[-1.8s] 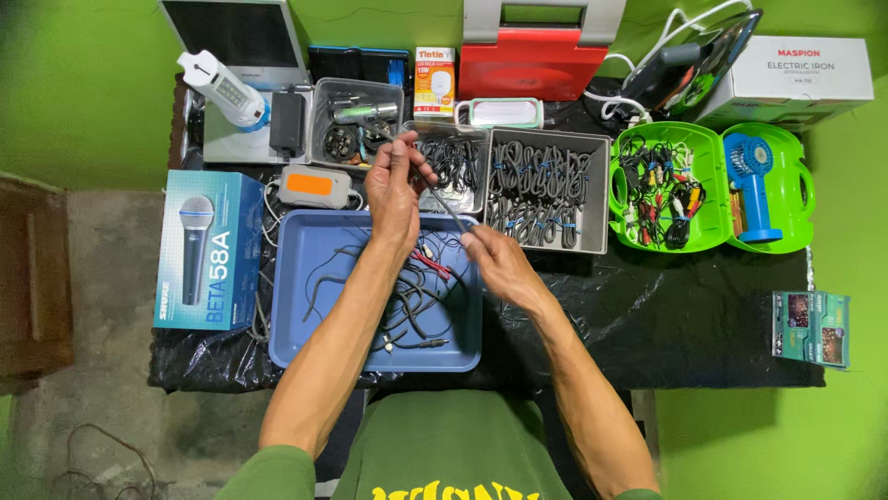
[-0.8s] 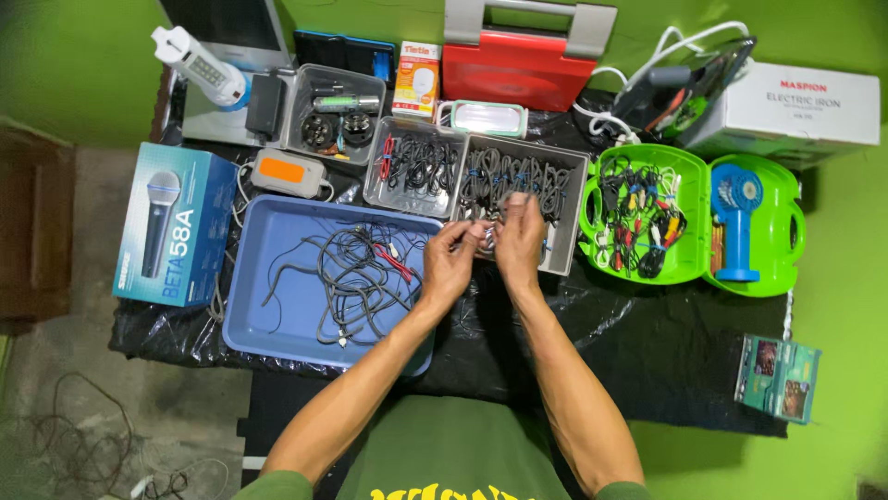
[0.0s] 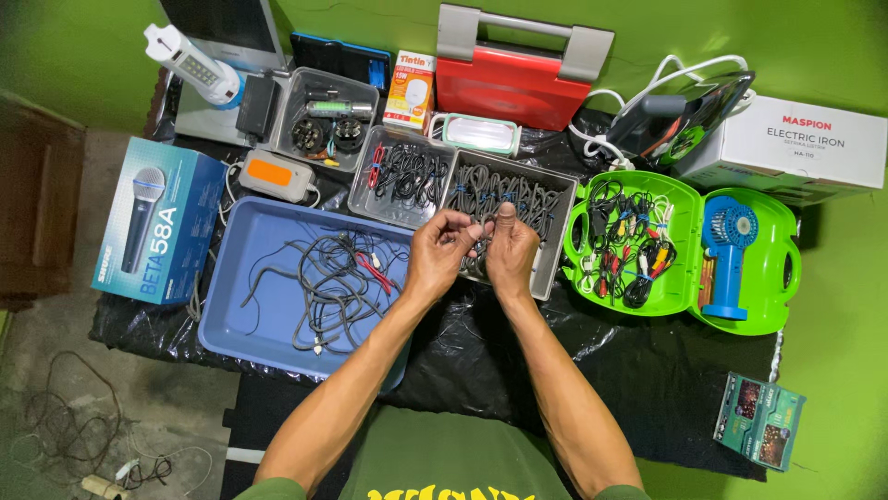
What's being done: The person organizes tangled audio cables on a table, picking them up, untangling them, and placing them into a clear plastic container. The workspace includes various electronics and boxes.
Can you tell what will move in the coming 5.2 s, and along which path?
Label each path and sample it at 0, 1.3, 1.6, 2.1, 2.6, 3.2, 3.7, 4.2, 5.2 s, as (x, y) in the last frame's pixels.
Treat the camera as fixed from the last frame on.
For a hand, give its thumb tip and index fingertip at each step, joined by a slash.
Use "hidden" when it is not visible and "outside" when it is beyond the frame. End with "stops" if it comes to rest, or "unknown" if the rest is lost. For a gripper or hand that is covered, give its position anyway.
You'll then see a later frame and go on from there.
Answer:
gray audio cable: (480, 233) (475, 229) (468, 233) (456, 224) (419, 241) (427, 253) (443, 235) (464, 232) (461, 243)
small blue twist tie: hidden hidden hidden hidden hidden hidden hidden (500, 275) (462, 245)
left hand: (478, 229)/(472, 225) (474, 230)/(478, 207) (478, 240)/(480, 218) (457, 223)/(456, 205) (423, 236)/(421, 232) (421, 250)/(418, 245) (440, 237)/(437, 233) (459, 236)/(456, 230) (460, 243)/(466, 235)
right hand: (506, 207)/(487, 236) (496, 216)/(472, 235) (484, 222)/(468, 241) (469, 233)/(479, 220) (427, 252)/(436, 236) (436, 269)/(455, 249) (488, 320)/(491, 316) (492, 278)/(496, 278) (468, 251)/(465, 241)

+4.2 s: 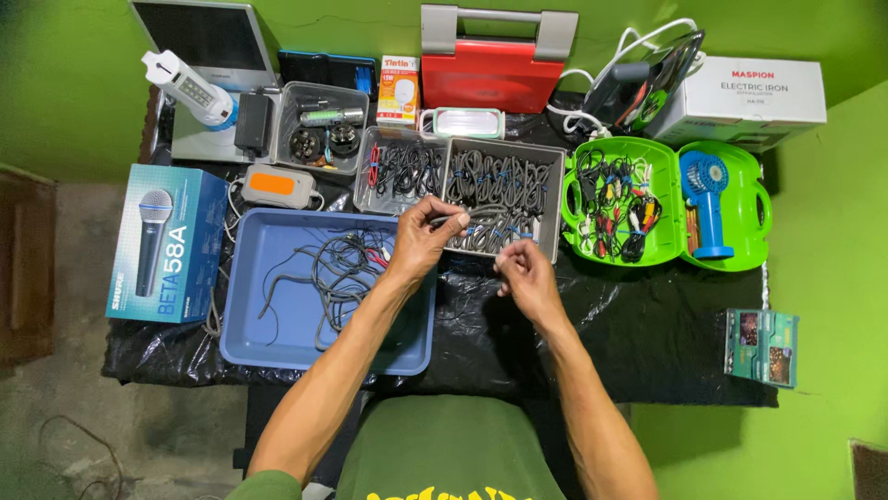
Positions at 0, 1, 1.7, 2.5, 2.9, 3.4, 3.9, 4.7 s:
gray audio cable: (469, 215) (468, 225) (462, 228) (453, 224) (462, 232) (456, 224) (450, 220) (448, 216)
small blue twist tie: (505, 254) (469, 226) (463, 228) (451, 225) (457, 229) (453, 226) stops
left hand: (465, 219)/(461, 214) (466, 225)/(471, 218) (452, 226)/(456, 216) (441, 219)/(438, 218) (449, 231)/(451, 228) (447, 220)/(444, 219) stops
right hand: (498, 258)/(502, 258) (476, 230)/(471, 222) (468, 233)/(471, 236) (453, 238)/(459, 233) (469, 219)/(467, 225) (461, 225)/(464, 228) (453, 227)/(458, 224) (450, 232)/(457, 223)

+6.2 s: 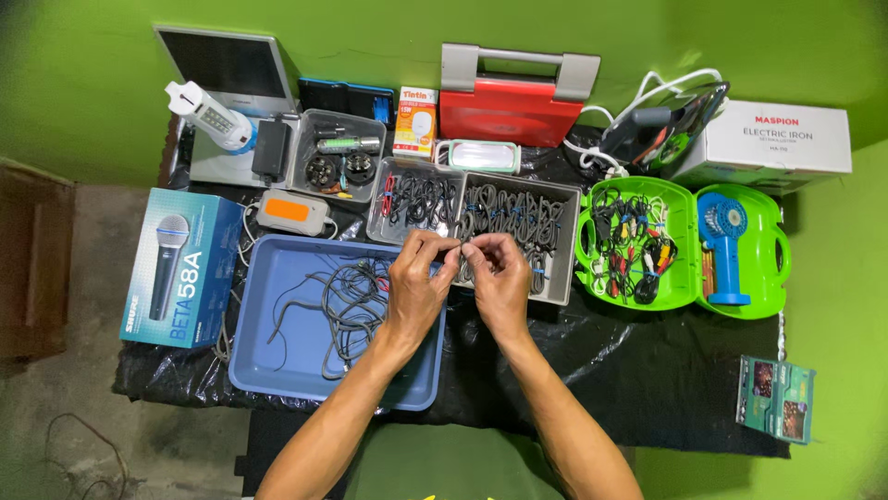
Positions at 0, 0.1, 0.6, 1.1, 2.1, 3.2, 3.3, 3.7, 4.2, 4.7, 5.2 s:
gray audio cable: (463, 243) (462, 243) (451, 258) (451, 262) (483, 268) (471, 269) stops
gray audio cable: (354, 294) (354, 294) (354, 294) (354, 294) (354, 294) (354, 294) (354, 294) (354, 294) (354, 294) (348, 313) (336, 294)
small blue twist tie: (461, 246) (460, 246) (452, 250) (453, 251) (481, 264) hidden hidden hidden hidden hidden hidden
left hand: (455, 252)/(453, 241) (452, 252)/(450, 241) (443, 250)/(442, 242) (440, 248)/(435, 248) (453, 262)/(447, 247) (390, 254)/(385, 259) (386, 256)/(382, 259) (353, 279)/(346, 285) (323, 296)/(316, 298) (349, 298)/(341, 298) (358, 272)/(351, 275)
right hand: (467, 247)/(473, 245) (465, 248)/(468, 246) (459, 250)/(455, 251) (464, 248)/(467, 243) (503, 262)/(504, 262) (507, 247)/(509, 246) (498, 249)/(500, 247) (425, 264)/(427, 261) (390, 297)/(395, 291) (396, 314)/(397, 307) (410, 300)/(416, 299)

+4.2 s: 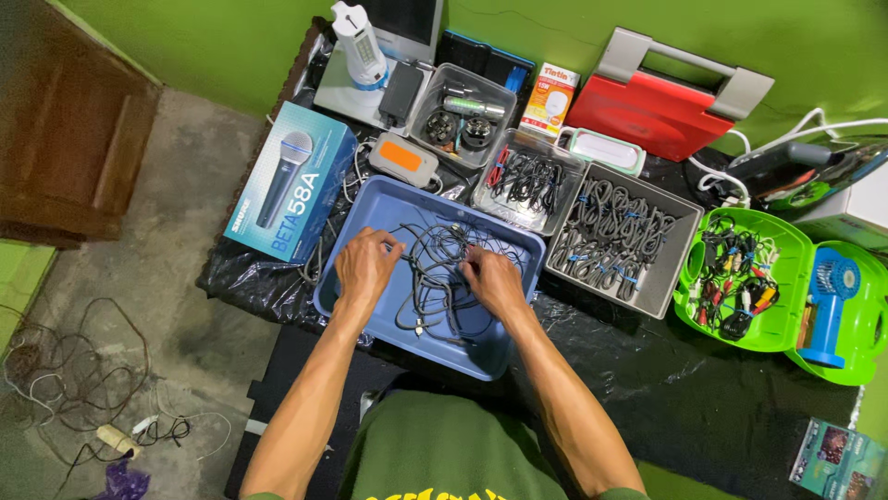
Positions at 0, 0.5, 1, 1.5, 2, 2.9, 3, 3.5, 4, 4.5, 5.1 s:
gray audio cable: (436, 269) (434, 266) (441, 242) (482, 208) (488, 232) (519, 240) (524, 240) (529, 248) (508, 252) (496, 220) (561, 210)
left hand: (402, 246)/(392, 246) (417, 257)/(408, 255) (441, 231)/(431, 233) (458, 222)/(456, 224) (464, 231)/(459, 229) (465, 226)/(476, 228) (468, 229)/(481, 232) (465, 224)/(481, 230) (467, 185)/(469, 202) (486, 160)/(500, 163) (515, 139)/(523, 130)
right hand: (463, 264)/(467, 260) (458, 283)/(460, 277) (481, 272)/(484, 273) (507, 249)/(504, 238) (520, 241)/(498, 254) (552, 263)/(536, 264) (564, 263)/(547, 267) (578, 282)/(560, 284) (535, 297)/(524, 297) (506, 280)/(501, 279) (557, 268)/(549, 280)

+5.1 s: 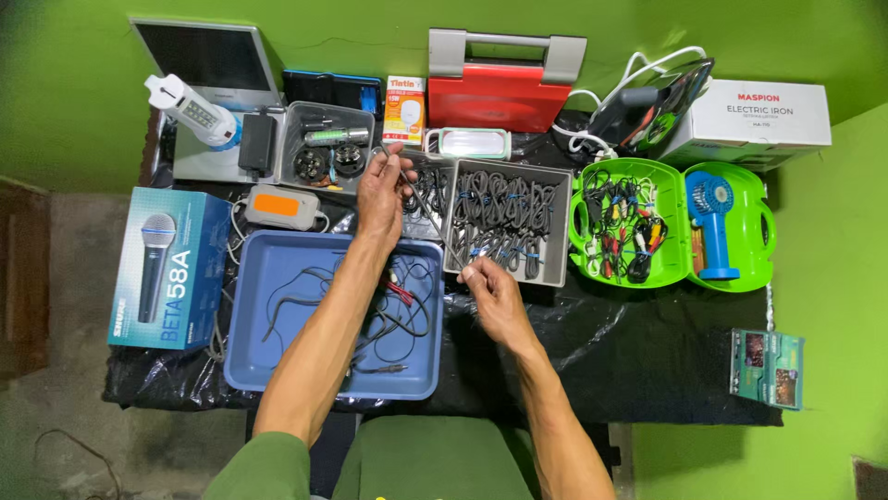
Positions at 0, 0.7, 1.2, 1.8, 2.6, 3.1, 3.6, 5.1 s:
gray audio cable: (433, 222) (431, 213) (404, 224) (399, 196) (391, 212) (392, 210) (382, 223) (411, 234)
left hand: (395, 158)/(401, 147) (401, 152)/(405, 146) (348, 152)/(361, 146) (371, 170)/(390, 162) (349, 158)/(368, 167) (345, 168)/(364, 172) (300, 195)/(323, 191) (359, 161)/(383, 175)
right hand: (466, 270)/(464, 283) (477, 269)/(474, 284) (448, 265)/(450, 281) (448, 248)/(436, 262) (442, 257)/(444, 259) (466, 235)/(474, 242) (461, 235)/(463, 237) (451, 251)/(443, 256)

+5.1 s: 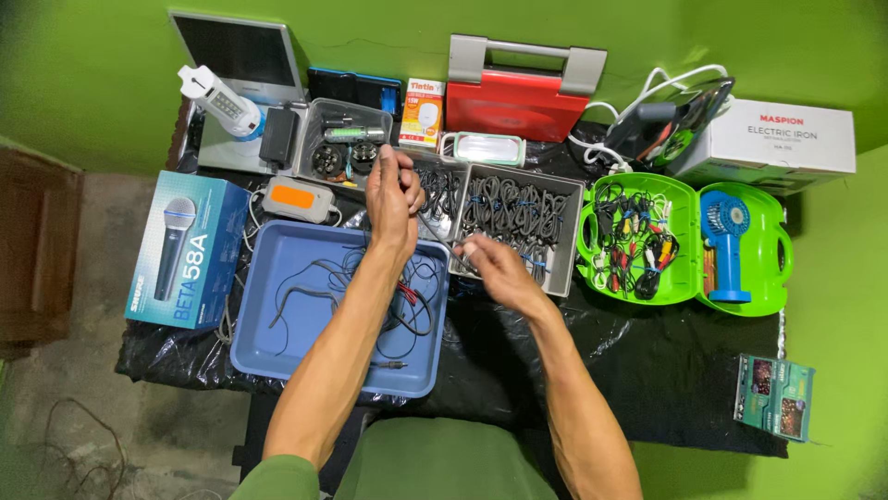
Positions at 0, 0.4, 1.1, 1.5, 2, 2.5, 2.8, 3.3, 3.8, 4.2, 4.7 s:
gray audio cable: (427, 226) (443, 193) (467, 241) (450, 234) (450, 233) (472, 226) (487, 232) (488, 235) (515, 255) (477, 232) (460, 233)
left hand: (382, 150)/(405, 165) (405, 161)/(429, 167) (451, 240)/(465, 232) (449, 243)/(450, 232) (459, 243)/(462, 239) (473, 234)/(455, 220) (489, 252)/(493, 223) (498, 248)/(501, 217) (523, 268)/(530, 246) (473, 236)/(474, 223) (456, 236)/(456, 225)
right hand: (465, 246)/(457, 251) (482, 239)/(478, 253) (494, 211)/(478, 218) (466, 218)/(449, 219) (465, 212)/(446, 219) (488, 202)/(488, 203) (510, 202)/(504, 202) (510, 221)/(511, 232) (541, 236)/(538, 260) (503, 264)/(506, 263) (465, 332)/(456, 314)

